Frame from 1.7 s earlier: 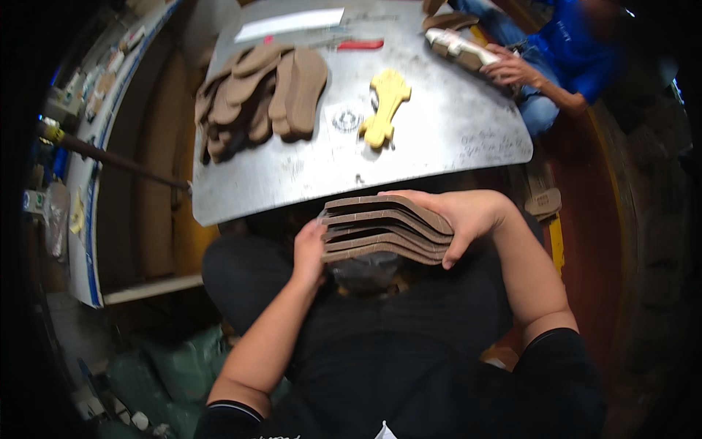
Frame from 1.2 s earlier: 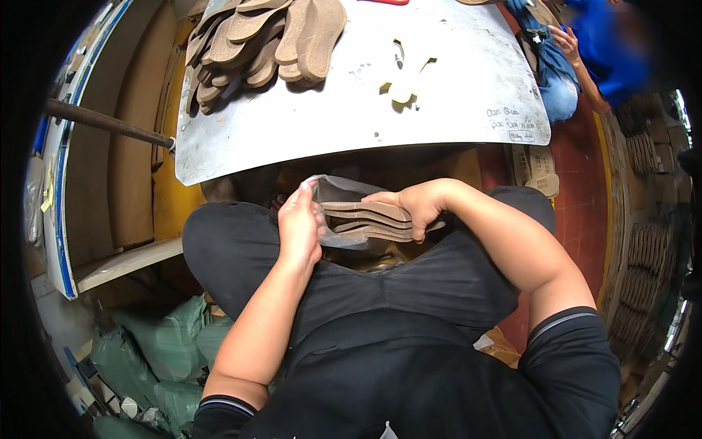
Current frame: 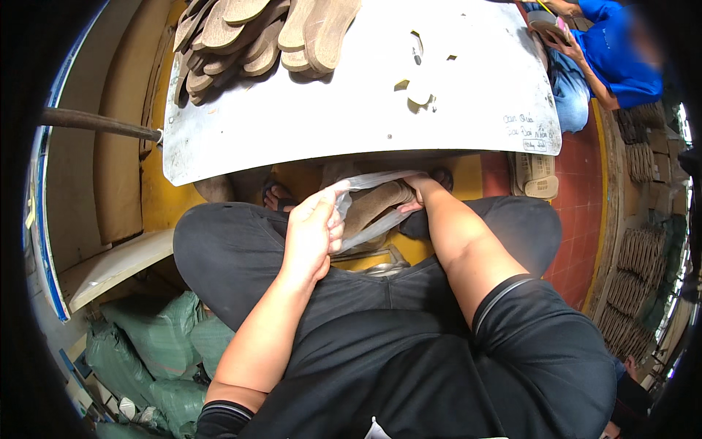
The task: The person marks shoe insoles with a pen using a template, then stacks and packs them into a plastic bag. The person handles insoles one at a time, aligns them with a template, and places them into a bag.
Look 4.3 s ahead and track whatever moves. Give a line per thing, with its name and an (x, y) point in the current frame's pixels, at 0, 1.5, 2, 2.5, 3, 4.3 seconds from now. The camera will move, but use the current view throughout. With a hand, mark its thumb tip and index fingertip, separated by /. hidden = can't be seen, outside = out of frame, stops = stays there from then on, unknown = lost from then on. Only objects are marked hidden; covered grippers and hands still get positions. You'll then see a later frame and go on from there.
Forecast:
clear plastic bag: (371, 209) (366, 239) (354, 235) (363, 235) (366, 241) (382, 219)
stack of brown insoles: (318, 33) (319, 23) (323, 18) (322, 23) (331, 20) (362, 46)
left hand: (329, 189)/(347, 186) (340, 192)/(356, 197) (337, 190)/(355, 195) (345, 189)/(358, 194) (353, 195)/(368, 197) (357, 195)/(366, 192)
right hand: (393, 178)/(395, 193) (289, 29)/(354, 11) (295, 34)/outside (307, 11)/(360, 13) (317, 19)/outside (338, 72)/(378, 13)

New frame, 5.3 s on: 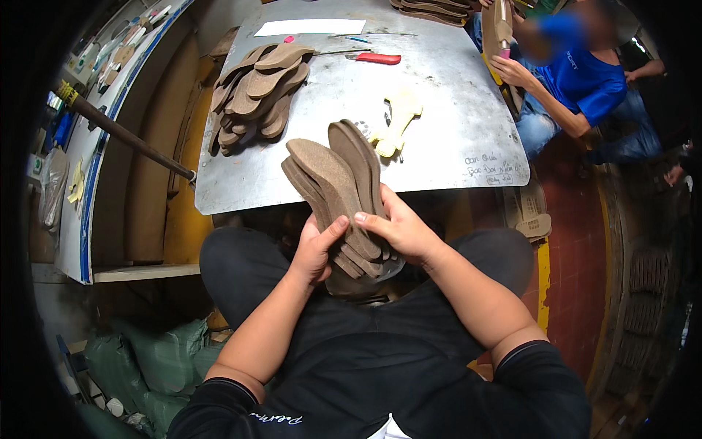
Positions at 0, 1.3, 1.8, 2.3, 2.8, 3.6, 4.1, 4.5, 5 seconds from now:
clear plastic bag: (367, 279) (363, 283) (362, 284) (363, 284) (356, 287) (368, 277) (356, 245) (349, 253) (352, 249)
stack of brown insoles: (340, 198) (316, 215) (312, 221) (316, 215) (305, 217) (383, 242) (401, 254) (387, 230) (388, 252)
left hand: (343, 216)/(343, 199) (336, 217)/(337, 201) (335, 215)/(341, 203) (333, 216)/(338, 200) (318, 208)/(341, 198) (364, 267)/(345, 221) (329, 244)/(334, 240) (315, 269)/(323, 253) (323, 254)/(324, 249)
right hand: (354, 221)/(358, 183) (351, 227)/(347, 191) (344, 246)/(347, 191) (356, 235)/(350, 190) (337, 255)/(347, 185) (399, 222)/(379, 217) (380, 255)/(395, 247) (372, 226)/(374, 222) (367, 261)/(381, 260)

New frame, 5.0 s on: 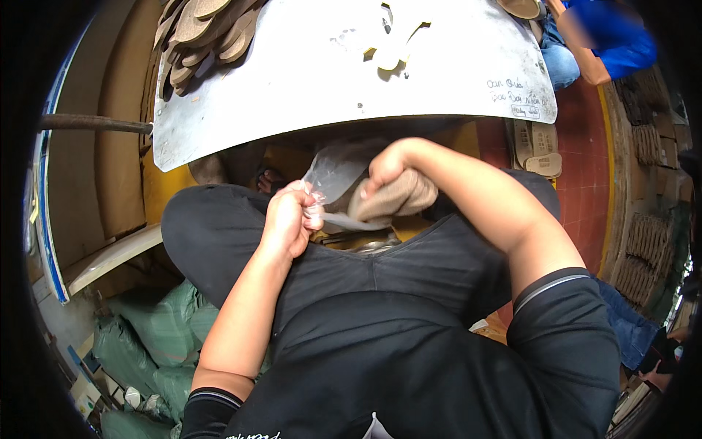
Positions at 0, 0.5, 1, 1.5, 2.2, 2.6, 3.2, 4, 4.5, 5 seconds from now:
clear plastic bag: (346, 184) (355, 184) (364, 185) (360, 184) (375, 179) (379, 182) (379, 183) (343, 191) stops
stack of brown insoles: (393, 195) (362, 198) (367, 180) (367, 180) (367, 180) (367, 180) hidden hidden hidden hidden
left hand: (310, 192)/(312, 187) (322, 168)/(327, 180) (313, 163)/(323, 172) (314, 163)/(320, 163) (331, 144)/(341, 138) (338, 150)/(347, 141) (358, 168)/(357, 159) (175, 2)/(175, 6) outside outside/(206, 4)
right hand: (363, 195)/(380, 192) (329, 183)/(328, 191) (401, 149)/(410, 167) (425, 170)/(432, 162) (412, 208)/(407, 199) (344, 232)/(342, 215) (357, 239)/(362, 234) outside outside outside

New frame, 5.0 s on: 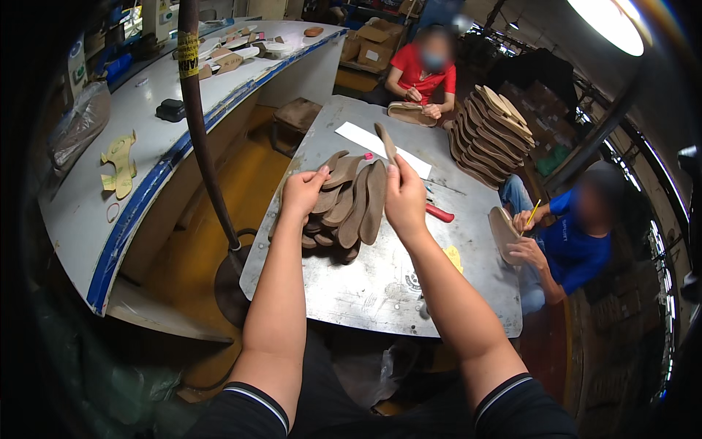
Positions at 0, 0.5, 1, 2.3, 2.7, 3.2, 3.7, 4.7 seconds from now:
clear plastic bag: (371, 373) (371, 373) (371, 373) (371, 373) (371, 373) (371, 373) (371, 373) (384, 385)
small stack of brown insoles: (360, 203) (347, 179) (443, 191) (420, 244) (441, 258) (423, 276) (423, 284) (447, 344)
single brown insole: (388, 149) (390, 241) stops
left hand: (330, 175)/(328, 181) (305, 166)/(294, 178) (307, 163)/(313, 150) (380, 246)/(391, 232) (416, 266)/(430, 253) (440, 283)/(413, 261) (392, 256)/(375, 250) (379, 370)/(369, 362)
right hand: (390, 166)/(396, 156) (320, 185)/(340, 171) (452, 213)/(455, 195) (422, 239)/(422, 231) (463, 263)/(443, 248) (435, 280)/(417, 268) (444, 277)/(422, 267) (480, 336)/(456, 327)

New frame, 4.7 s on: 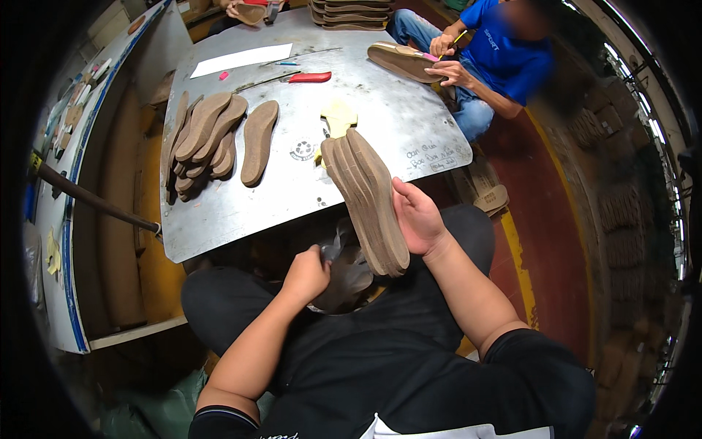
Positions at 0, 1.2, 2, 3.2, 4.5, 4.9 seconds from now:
clear plastic bag: (346, 274) (341, 260) (331, 279) (326, 275) stops
small stack of brown insoles: (366, 202) (334, 279) hidden hidden hidden hidden
single brown insole: (258, 140) (258, 140) (258, 140) (265, 157) (224, 109) (231, 109)
left hand: (330, 261)/(318, 258) (315, 244)/(326, 243) (310, 252)/(302, 250) (163, 137)/(171, 139) (196, 125)/(192, 116) (189, 138)/(182, 139)
right hand: (396, 178)/(362, 179) (339, 281)/(321, 281) (324, 274)/(337, 262) (262, 158)/(285, 125) (200, 131)/(247, 98) (201, 136)/(252, 87)

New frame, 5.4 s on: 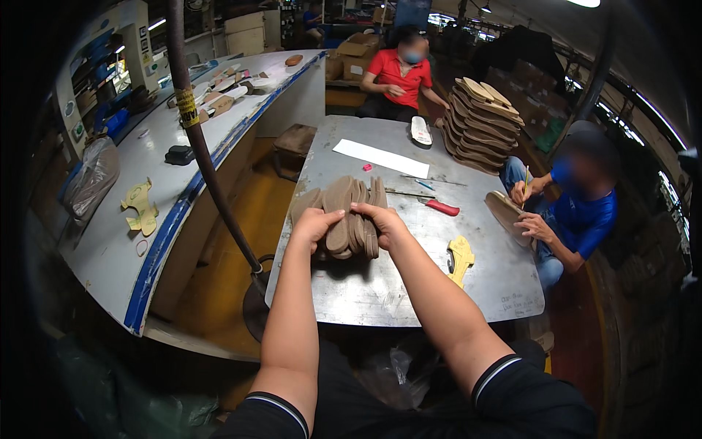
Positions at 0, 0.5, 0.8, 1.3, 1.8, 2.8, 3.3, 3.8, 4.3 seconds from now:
thick stack of brown insoles: (353, 217) (347, 216) (367, 218) (440, 267) (453, 280) (446, 290) stops
left hand: (334, 213)/(329, 218) (337, 210)/(333, 208) (356, 212)/(351, 201) (420, 288)/(412, 256) (413, 292)/(415, 264) (425, 281)/(415, 269) (440, 295)/(413, 267) (444, 302)/(415, 265) (444, 301)/(416, 267)
right hand: (345, 205)/(356, 201) (369, 198)/(356, 198) (392, 209)/(380, 199) (462, 271)/(445, 250) (475, 287)/(454, 265) (448, 309)/(429, 279) (446, 311)/(432, 277) (444, 308)/(435, 277) (437, 314)/(437, 276)

